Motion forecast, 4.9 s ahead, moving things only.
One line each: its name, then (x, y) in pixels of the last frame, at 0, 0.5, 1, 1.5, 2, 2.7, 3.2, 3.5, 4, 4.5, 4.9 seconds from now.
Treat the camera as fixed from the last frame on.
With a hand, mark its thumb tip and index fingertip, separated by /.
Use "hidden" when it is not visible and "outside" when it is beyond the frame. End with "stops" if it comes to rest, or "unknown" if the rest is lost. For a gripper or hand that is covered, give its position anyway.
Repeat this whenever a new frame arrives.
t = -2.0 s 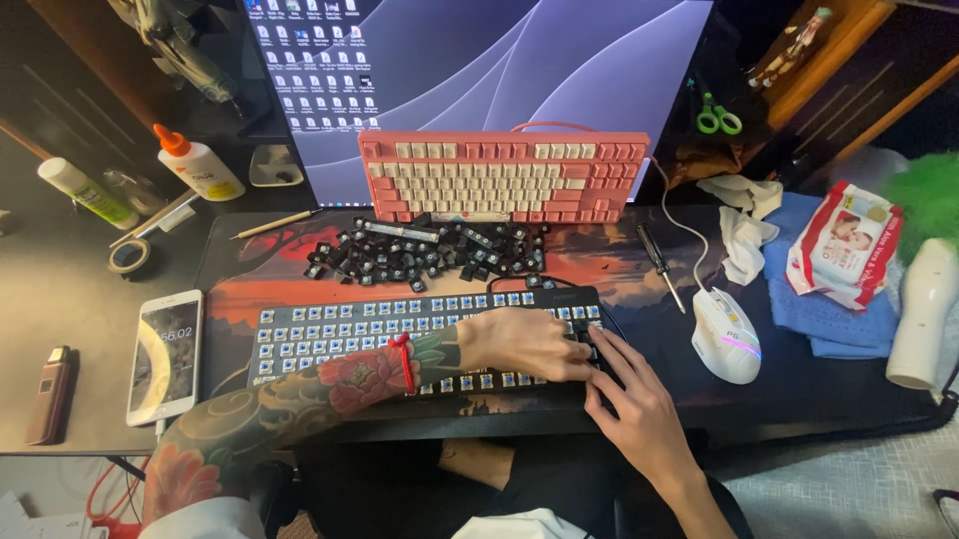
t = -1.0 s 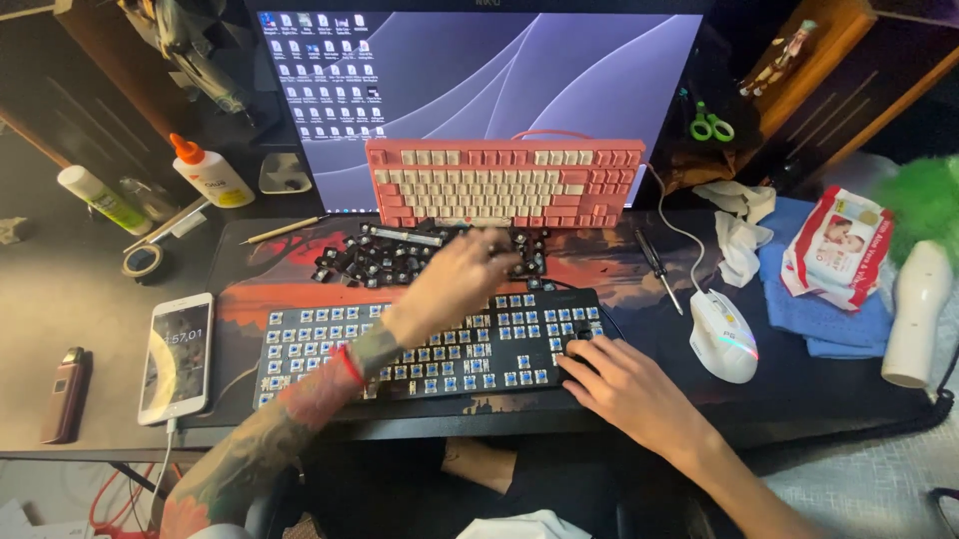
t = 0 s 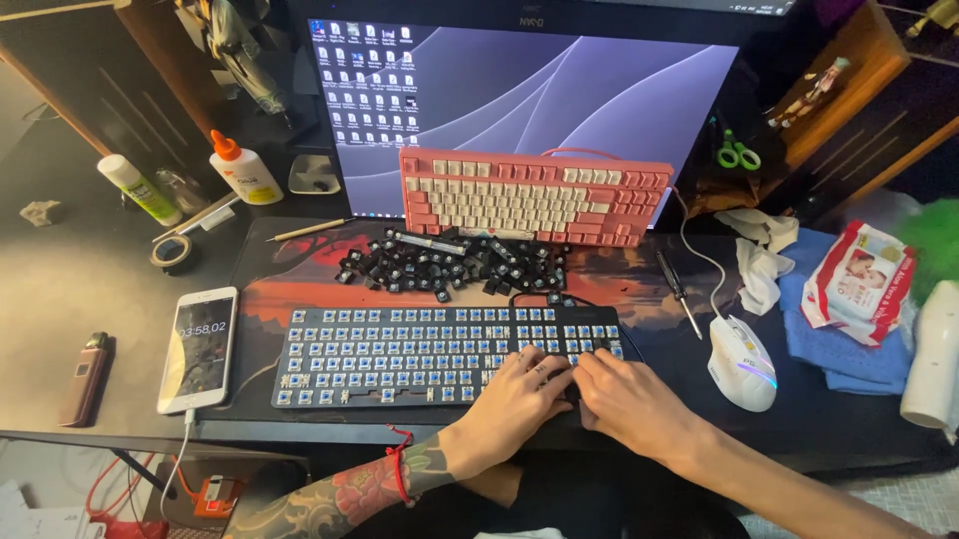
left hand: (566, 402)/(572, 370) (568, 401)/(576, 368) (575, 399)/(587, 368) (576, 402)/(587, 357) (579, 399)/(600, 363) stops
right hand: (589, 404)/(593, 395) (598, 360)/(602, 357) (601, 316)/(593, 302) (604, 358)/(597, 339) (600, 352)/(607, 343) (604, 356)/(609, 343) (605, 363)/(591, 333) (605, 366)/(586, 335) (604, 357)/(584, 333) (604, 355)/(583, 331) (602, 356)/(588, 345)

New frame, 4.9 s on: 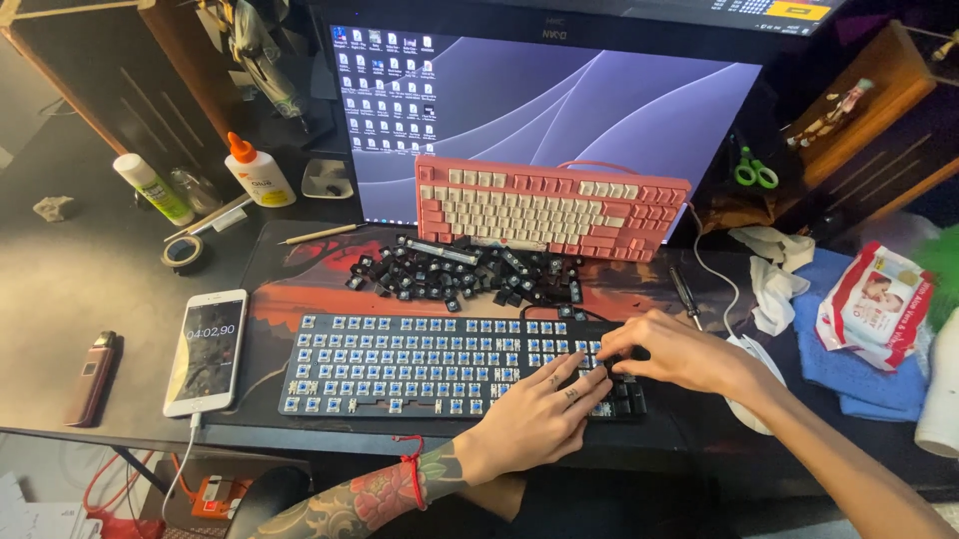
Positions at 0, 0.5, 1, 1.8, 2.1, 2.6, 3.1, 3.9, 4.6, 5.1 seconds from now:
white computer mouse: (757, 374) (757, 374) (757, 374) (742, 366) (743, 371) (742, 372) (740, 368) (735, 371) stops
left hand: (589, 422)/(611, 383) (589, 423)/(611, 381) (588, 422)/(613, 384) (604, 399)/(610, 366) (604, 398)/(610, 363) (604, 397)/(609, 371) (584, 381)/(604, 373) (598, 395)/(602, 377) (578, 400)/(602, 383) (609, 381)/(610, 370)
right hand: (614, 372)/(599, 360) (619, 380)/(598, 362) (589, 321)/(568, 296) (725, 365)/(735, 328) (725, 377)/(733, 342) (727, 379)/(730, 345) (723, 375)/(728, 343) stops

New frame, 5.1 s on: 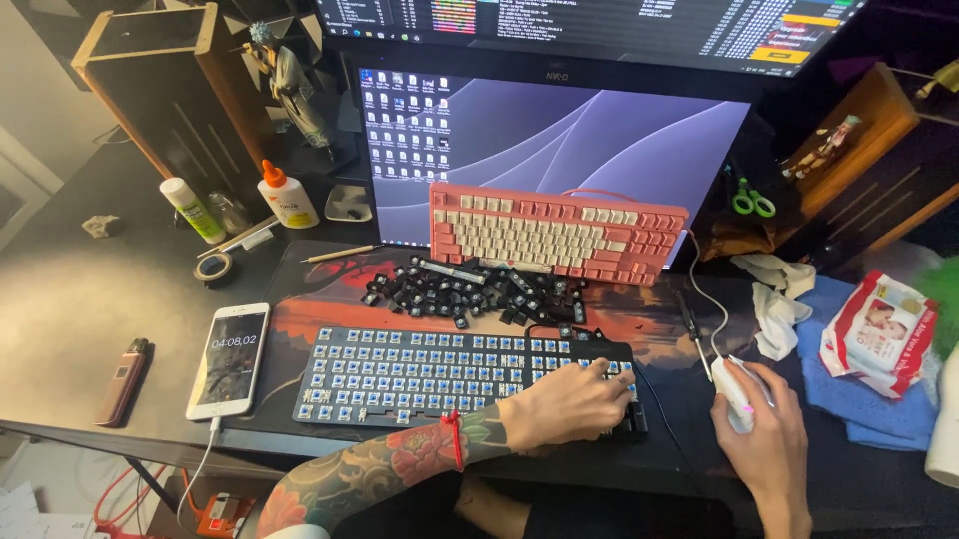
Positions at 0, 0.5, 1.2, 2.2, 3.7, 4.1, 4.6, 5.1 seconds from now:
white computer mouse: (737, 394) (744, 393) (746, 395) (748, 393) (768, 405) stops
left hand: (614, 399)/(615, 389) (604, 402)/(587, 406) (603, 412)/(614, 391) (603, 429)/(613, 384) (597, 400)/(595, 380) (594, 404)/(589, 381) (582, 425)/(586, 396) (568, 406)/(566, 408)
right hand: (722, 402)/(727, 364) (726, 401)/(735, 367) (726, 402)/(735, 367) (727, 402)/(737, 366) (620, 405)/(623, 387) (604, 392)/(610, 384) (601, 408)/(600, 385) (605, 324)/(602, 295)

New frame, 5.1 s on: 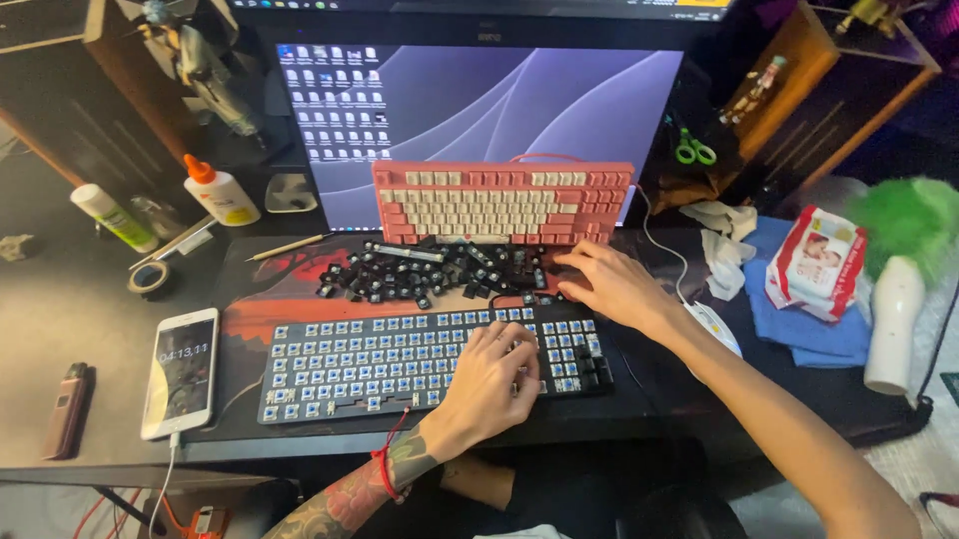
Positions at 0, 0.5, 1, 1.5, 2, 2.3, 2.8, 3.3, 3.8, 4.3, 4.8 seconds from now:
white computer mouse: (715, 331) (715, 331) (715, 331) (715, 331) (715, 331) (715, 331) (684, 335) (693, 333) (701, 332) stops
left hand: (531, 370)/(529, 372) (573, 385)/(565, 359) (572, 389)/(558, 354) (572, 390)/(555, 354) (572, 390)/(555, 352) (570, 389)/(555, 352) (592, 393)/(588, 356) (580, 378)/(589, 367) (585, 381)/(591, 375) (582, 380)/(590, 364) (583, 379)/(593, 367)
right hand: (561, 286)/(556, 258) (564, 364)/(603, 345) (577, 356)/(596, 343) (559, 357)/(588, 325) (586, 336)/(583, 327) (585, 302)/(568, 268) (673, 319)/(684, 289) (685, 345)/(700, 300) (689, 347)/(692, 310) stops

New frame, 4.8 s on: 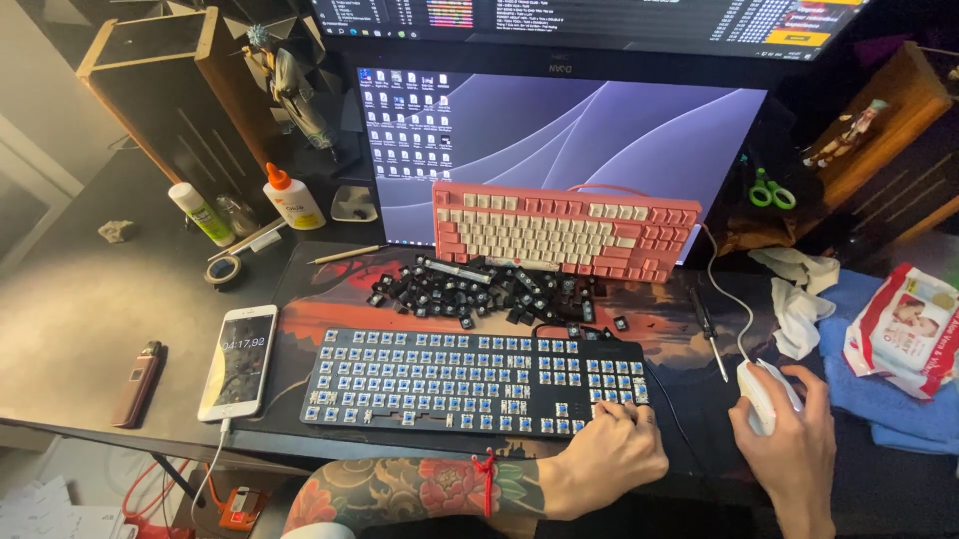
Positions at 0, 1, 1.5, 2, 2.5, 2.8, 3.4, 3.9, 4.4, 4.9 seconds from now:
left hand: (625, 426)/(636, 415) (550, 297)/(572, 281) (621, 398)/(625, 397) (624, 409)/(626, 413) (635, 409)/(625, 408) (589, 347)/(622, 328) (650, 393)/(651, 363) (645, 403)/(659, 406) (638, 406)/(655, 407) (650, 399)/(639, 402)

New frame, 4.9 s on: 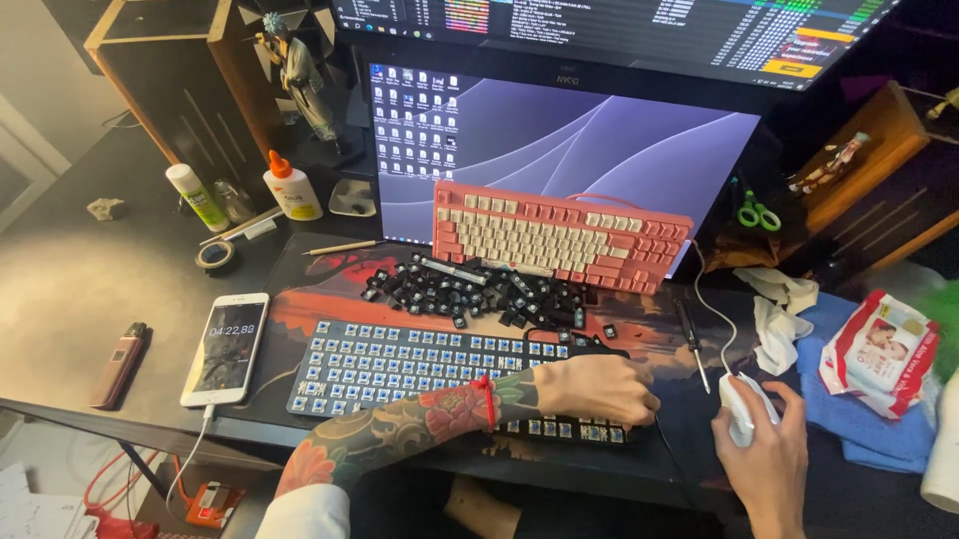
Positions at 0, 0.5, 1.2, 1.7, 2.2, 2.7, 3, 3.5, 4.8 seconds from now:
left hand: (635, 406)/(625, 408) (625, 413)/(635, 418) (365, 460)/(373, 465) (283, 430)/(298, 427) (619, 442)/(633, 434) (613, 447)/(638, 436) (616, 445)/(640, 435) (622, 444)/(639, 438) (624, 447)/(638, 430)

